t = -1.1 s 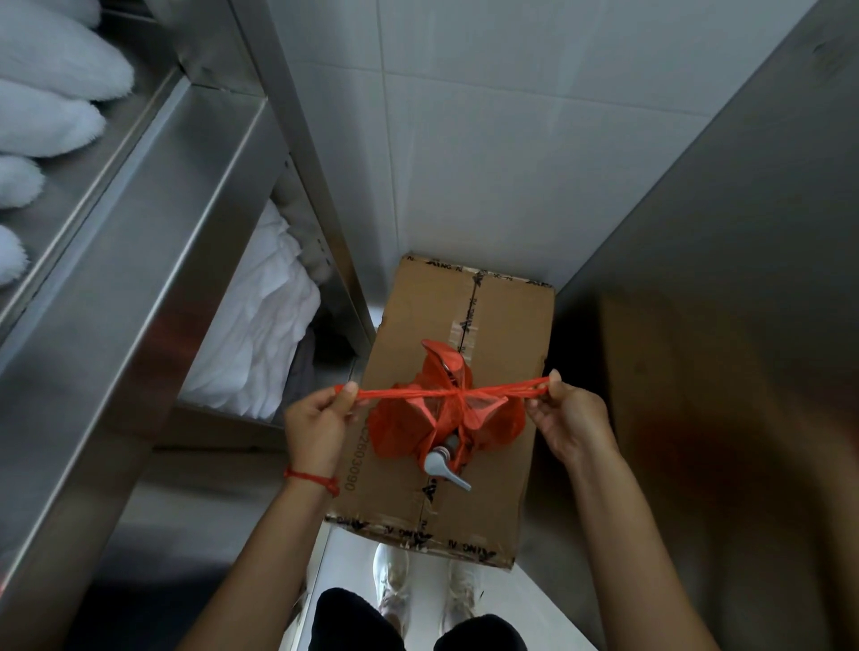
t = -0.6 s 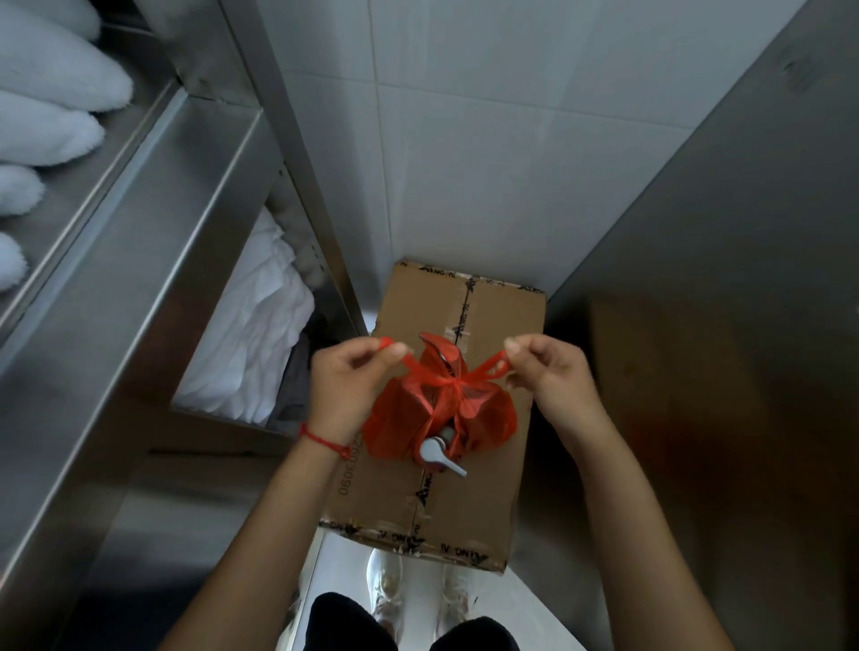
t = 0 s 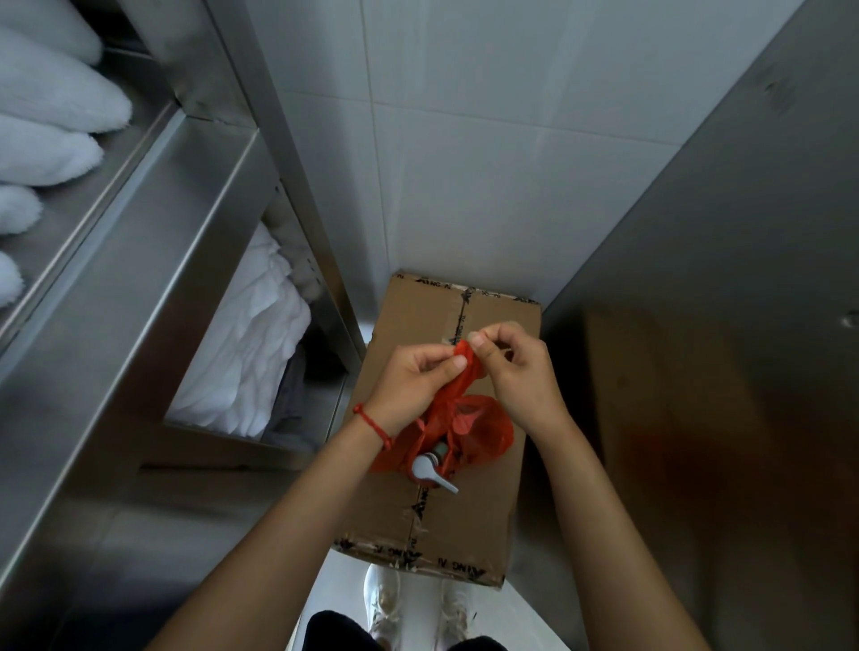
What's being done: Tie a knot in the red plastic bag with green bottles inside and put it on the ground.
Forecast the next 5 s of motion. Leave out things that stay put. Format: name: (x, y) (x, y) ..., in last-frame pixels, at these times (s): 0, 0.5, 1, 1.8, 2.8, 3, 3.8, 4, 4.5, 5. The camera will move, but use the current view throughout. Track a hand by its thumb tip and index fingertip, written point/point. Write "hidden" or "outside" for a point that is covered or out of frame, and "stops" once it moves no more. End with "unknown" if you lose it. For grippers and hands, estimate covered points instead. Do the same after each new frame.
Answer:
red plastic bag with bottles: (448, 427) (434, 429) (424, 429) (420, 518) outside outside hidden hidden hidden hidden
left hand: (462, 362)/(475, 343) (447, 356)/(452, 348) (439, 355)/(445, 339) (311, 520)/(306, 469) outside unknown
right hand: (472, 335)/(465, 347) (448, 377)/(434, 368) (433, 371)/(426, 352) (457, 434)/(442, 444) outside outside unknown

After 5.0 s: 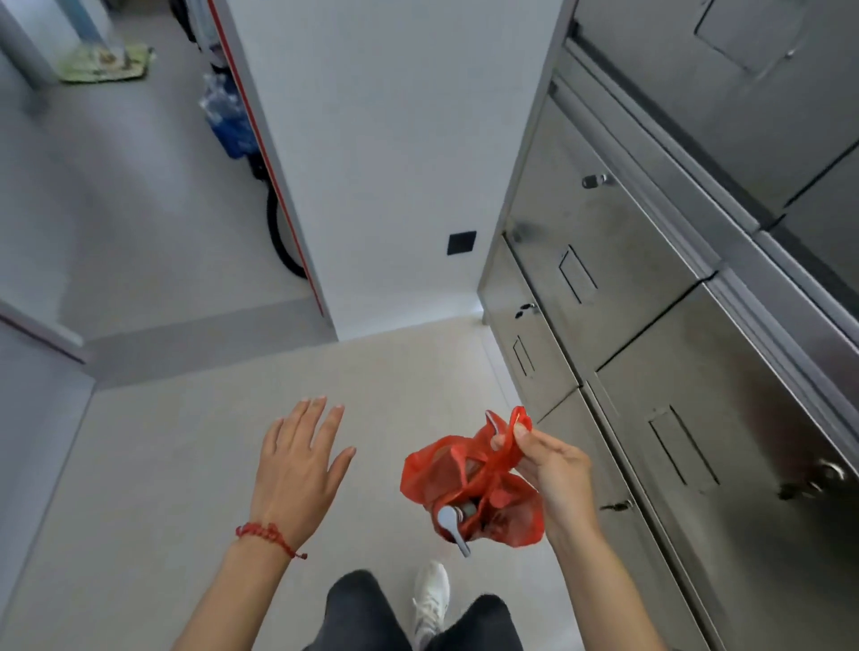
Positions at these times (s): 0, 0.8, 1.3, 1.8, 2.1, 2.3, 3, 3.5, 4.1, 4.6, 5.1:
red plastic bag with bottles: (476, 486) (444, 257) (434, 283) (437, 303) (433, 307) (435, 309) (434, 313) (432, 314) (414, 320) (404, 335) (395, 337)
left hand: (353, 430)/(332, 434) (387, 223)/(372, 243) (393, 268)/(381, 276) (397, 295)/(386, 303) (399, 296)/(388, 302) (401, 297)/(390, 302) (409, 299)/(400, 304) (407, 303)/(398, 308) (382, 325)/(374, 323) (364, 353)/(357, 344) (361, 357)/(354, 348)
right hand: (510, 424)/(497, 434) (464, 245)/(460, 247) (446, 276)/(443, 272) (448, 292)/(446, 291) (445, 298)/(442, 295) (450, 292)/(448, 289) (450, 298)/(447, 298) (442, 300)/(438, 303) (408, 317)/(403, 318) (385, 336)/(381, 336) (387, 335)/(382, 337)

